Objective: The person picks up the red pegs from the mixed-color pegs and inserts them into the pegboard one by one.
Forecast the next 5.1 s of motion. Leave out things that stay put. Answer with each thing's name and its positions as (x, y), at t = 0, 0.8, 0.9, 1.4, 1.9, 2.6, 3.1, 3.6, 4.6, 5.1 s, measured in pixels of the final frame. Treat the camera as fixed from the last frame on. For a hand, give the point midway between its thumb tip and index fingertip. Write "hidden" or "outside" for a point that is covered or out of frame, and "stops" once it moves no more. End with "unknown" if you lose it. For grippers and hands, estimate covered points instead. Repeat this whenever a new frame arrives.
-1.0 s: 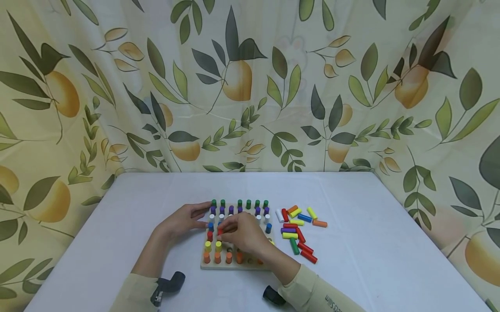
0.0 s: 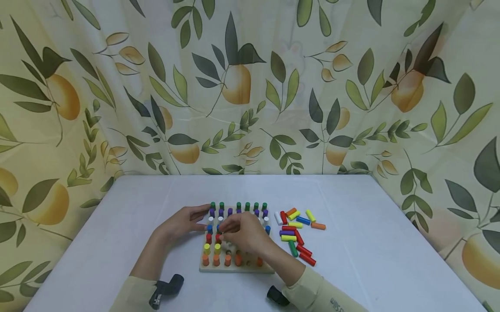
red peg: (299, 237) (299, 237) (299, 237) (299, 237) (299, 237) (299, 237) (299, 237) (300, 237) (302, 227) (302, 225)
right hand: (230, 233) (252, 224) (256, 223) (273, 217) (286, 217) (313, 214) (309, 226) (307, 232) (307, 227) (307, 224)

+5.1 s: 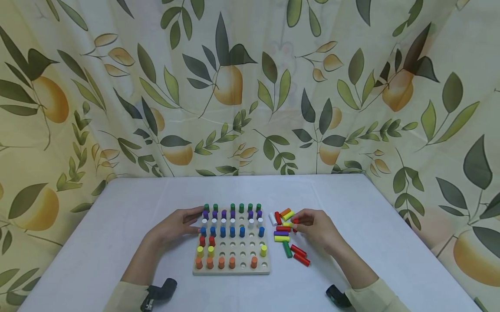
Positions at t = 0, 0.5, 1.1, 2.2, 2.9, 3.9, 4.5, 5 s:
red peg: (295, 225) (295, 224) (294, 223) (281, 215) (270, 215) (257, 216) (248, 217) (245, 218)
right hand: (300, 224) (301, 221) (300, 222) (287, 213) (274, 211) (262, 213) (254, 215) (251, 216)

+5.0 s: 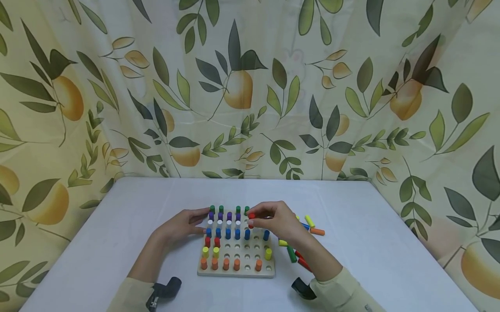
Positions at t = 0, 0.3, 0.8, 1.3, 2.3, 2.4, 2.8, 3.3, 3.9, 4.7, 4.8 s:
red peg: (252, 220) (250, 221) (245, 224) (242, 227) (234, 230) (233, 230) (230, 232) (228, 234) (226, 236) stops
right hand: (257, 218) (255, 219) (250, 221) (248, 224) (240, 228) (239, 228) (236, 229) (235, 233) (233, 236) stops

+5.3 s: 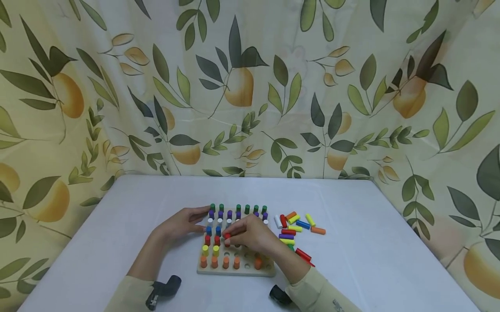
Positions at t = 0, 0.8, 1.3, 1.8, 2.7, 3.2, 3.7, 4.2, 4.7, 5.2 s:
right hand: (233, 238) (234, 238) (234, 237) (234, 238) (234, 240) (235, 241) (242, 234) (252, 223) (264, 219) (270, 216)

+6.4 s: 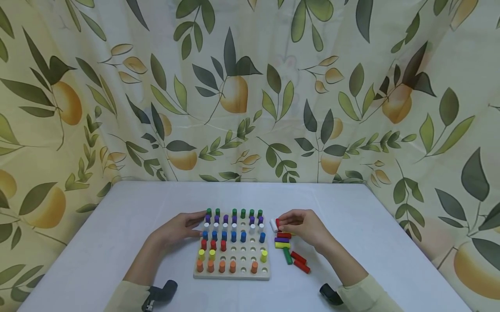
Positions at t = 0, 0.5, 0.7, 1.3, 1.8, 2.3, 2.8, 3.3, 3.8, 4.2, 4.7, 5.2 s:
red peg: (284, 235) (284, 235) (284, 235) (282, 235) (282, 233) (284, 228) (286, 227) (286, 225) (285, 223) (285, 220) (283, 220) (281, 221)
right hand: (288, 223) (292, 227) (293, 228) (292, 232) (288, 232) (290, 229) (291, 228) (291, 225) (291, 219) (291, 217) (289, 218) (287, 219)

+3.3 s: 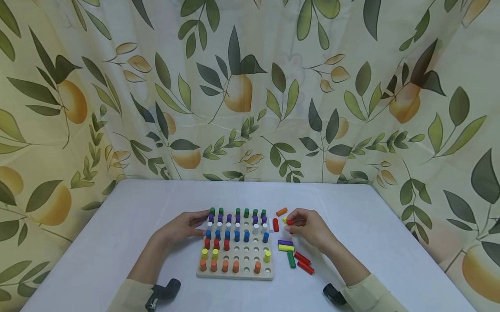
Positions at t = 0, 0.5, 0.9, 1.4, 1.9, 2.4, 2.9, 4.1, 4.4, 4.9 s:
red peg: (290, 225) (289, 224) (289, 221) (287, 220) (285, 222) (283, 224) (280, 225) (269, 226) (267, 227) (264, 228)
right hand: (295, 225) (294, 220) (295, 218) (293, 218) (291, 219) (289, 221) (285, 222) (275, 223) (273, 224) (269, 226)

